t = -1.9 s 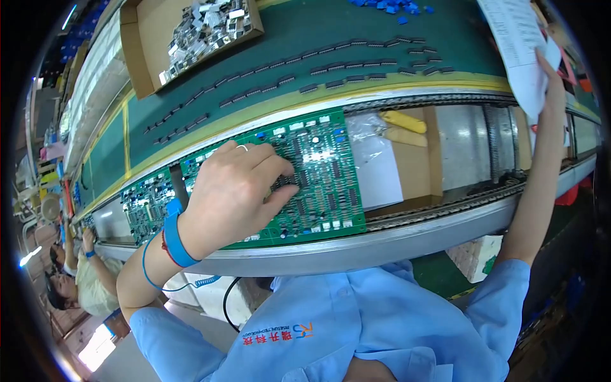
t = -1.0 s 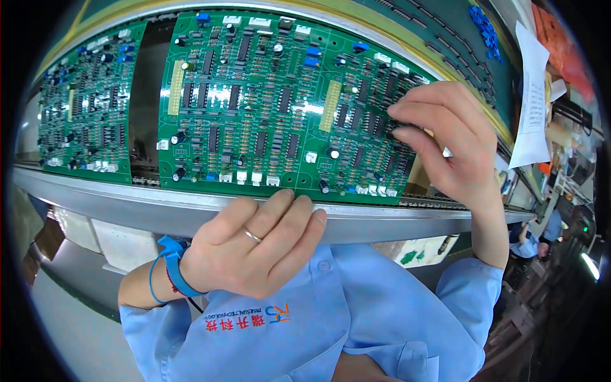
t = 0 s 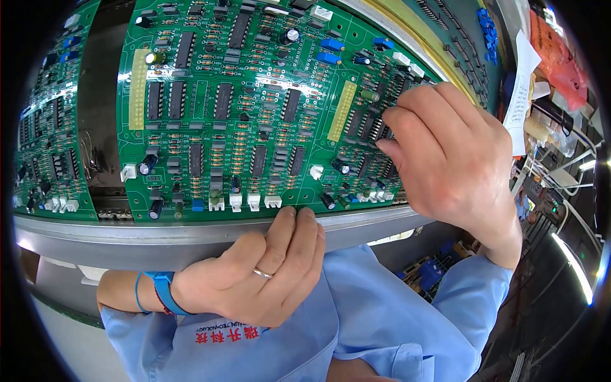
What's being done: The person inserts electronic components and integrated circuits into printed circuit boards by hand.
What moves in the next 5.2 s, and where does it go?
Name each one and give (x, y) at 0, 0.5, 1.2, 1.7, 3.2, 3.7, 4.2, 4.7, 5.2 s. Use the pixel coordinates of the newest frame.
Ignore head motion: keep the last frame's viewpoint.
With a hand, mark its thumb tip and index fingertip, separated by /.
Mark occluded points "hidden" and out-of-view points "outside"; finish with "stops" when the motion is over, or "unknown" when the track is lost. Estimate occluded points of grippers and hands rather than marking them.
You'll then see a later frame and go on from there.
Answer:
black IC chip: (378, 129) (393, 129) (414, 17) stops
black IC chip: hidden hidden hidden hidden (398, 279) (392, 280) (431, 260) (378, 134) (379, 136)
left hand: (295, 242)/(304, 231) (297, 242)/(300, 229) (296, 243)/(302, 233) (302, 249)/(307, 239) (384, 292)/(393, 267) (388, 283)/(388, 277) (374, 292)/(390, 255) (310, 240)/(319, 227) (309, 244)/(316, 229)
right hand: (399, 149)/(401, 124) (423, 135)/(424, 106) outside (442, 73)/(434, 40) (394, 285)/(404, 268) (388, 291)/(403, 266) (399, 259)/(418, 235) (379, 150)/(389, 119) (391, 153)/(393, 122)

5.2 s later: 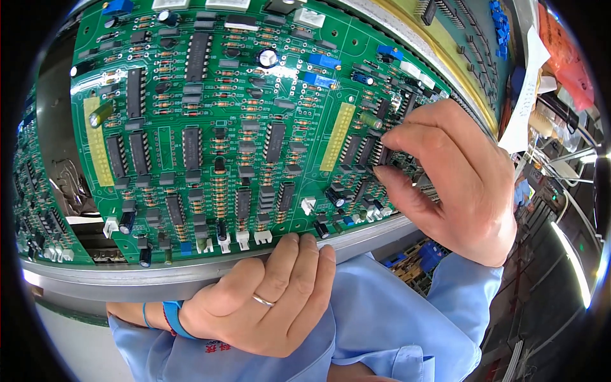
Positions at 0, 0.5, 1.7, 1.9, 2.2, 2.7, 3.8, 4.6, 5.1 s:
black IC chip: (382, 154) (382, 152) (387, 153) (389, 152) (384, 152) (382, 156) (394, 154) (385, 152) (384, 154)
right hand: (394, 170)/(398, 141) (398, 166)/(399, 138) (403, 167)/(408, 142) (403, 167)/(410, 143) (391, 176)/(401, 149) (386, 170)/(401, 144) (393, 175)/(405, 136) (381, 166)/(399, 140) (385, 165)/(402, 143)

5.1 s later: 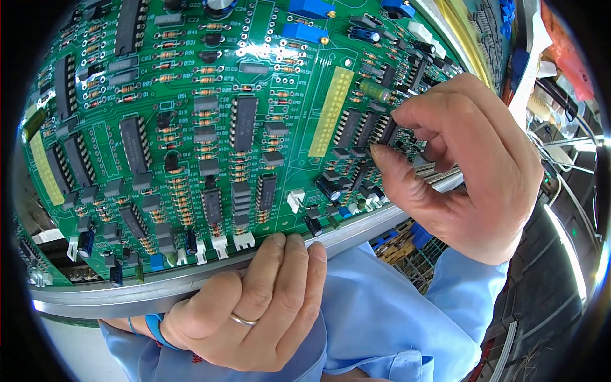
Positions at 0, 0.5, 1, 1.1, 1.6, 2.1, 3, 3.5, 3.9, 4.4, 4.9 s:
black IC chip: (386, 130) (389, 132) (387, 130) (392, 130) (387, 131) (376, 132) (356, 131) (356, 136) (366, 136) (378, 146) hidden
left hand: (290, 263)/(304, 248) (290, 274)/(306, 247) (291, 264)/(307, 245) (296, 265)/(312, 246) (289, 269)/(306, 249) (282, 271)/(299, 250) (292, 134)/(341, 97) (286, 139)/(344, 107) (301, 141)/(362, 117) (323, 159)/(382, 135) (299, 132)/(363, 113)
right hand: (387, 143)/(409, 117) (388, 155)/(411, 126) (393, 146)/(408, 117) (387, 148)/(403, 116) (403, 161)/(414, 125) (387, 149)/(399, 119) (413, 156)/(425, 137) (411, 156)/(424, 142) (392, 138)/(408, 115) (386, 151)/(402, 134) (379, 159)/(396, 144)

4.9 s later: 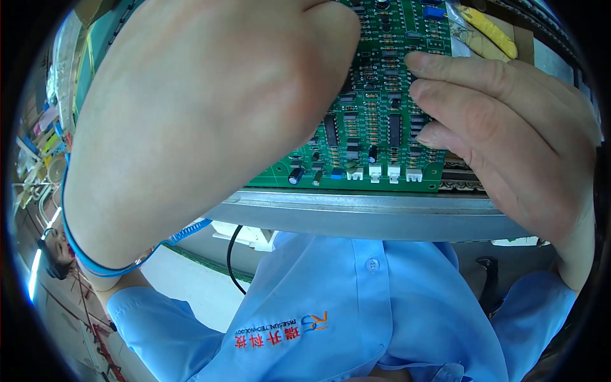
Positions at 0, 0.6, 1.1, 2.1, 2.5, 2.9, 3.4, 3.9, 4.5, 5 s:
left hand: (274, 99)/(294, 64) (290, 105)/(315, 69) unknown
right hand: (441, 131)/(418, 94) (429, 149)/(411, 86) (427, 162)/(413, 89) (452, 159)/(451, 124) (460, 132)/(426, 125) (422, 111)/(387, 109) (385, 102)/(328, 81) (417, 112)/(345, 94) (448, 142)/(382, 112) (451, 102)/(385, 81)

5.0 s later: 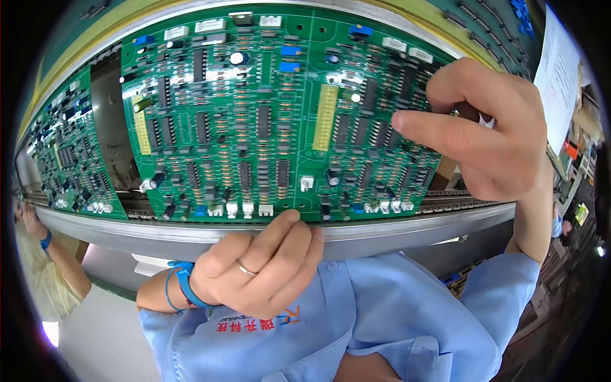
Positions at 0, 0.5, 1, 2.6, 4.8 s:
left hand: (300, 243)/(309, 234) (285, 235)/(296, 228) (305, 251)/(316, 234) unknown
right hand: (445, 142)/(409, 117) (417, 136)/(378, 123) (419, 161)/(395, 147) (390, 133)/(401, 116) unknown

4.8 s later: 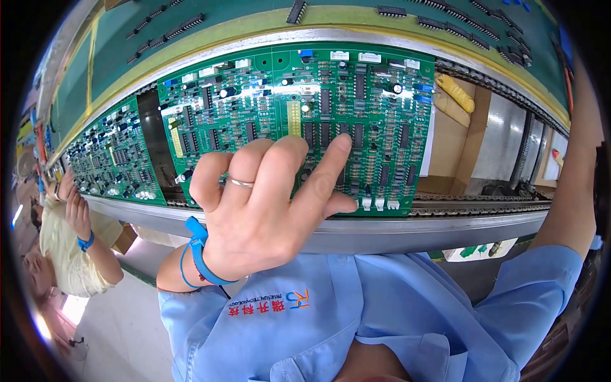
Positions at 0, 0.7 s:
left hand: (348, 198)/(338, 137) (201, 136)/(53, 95)

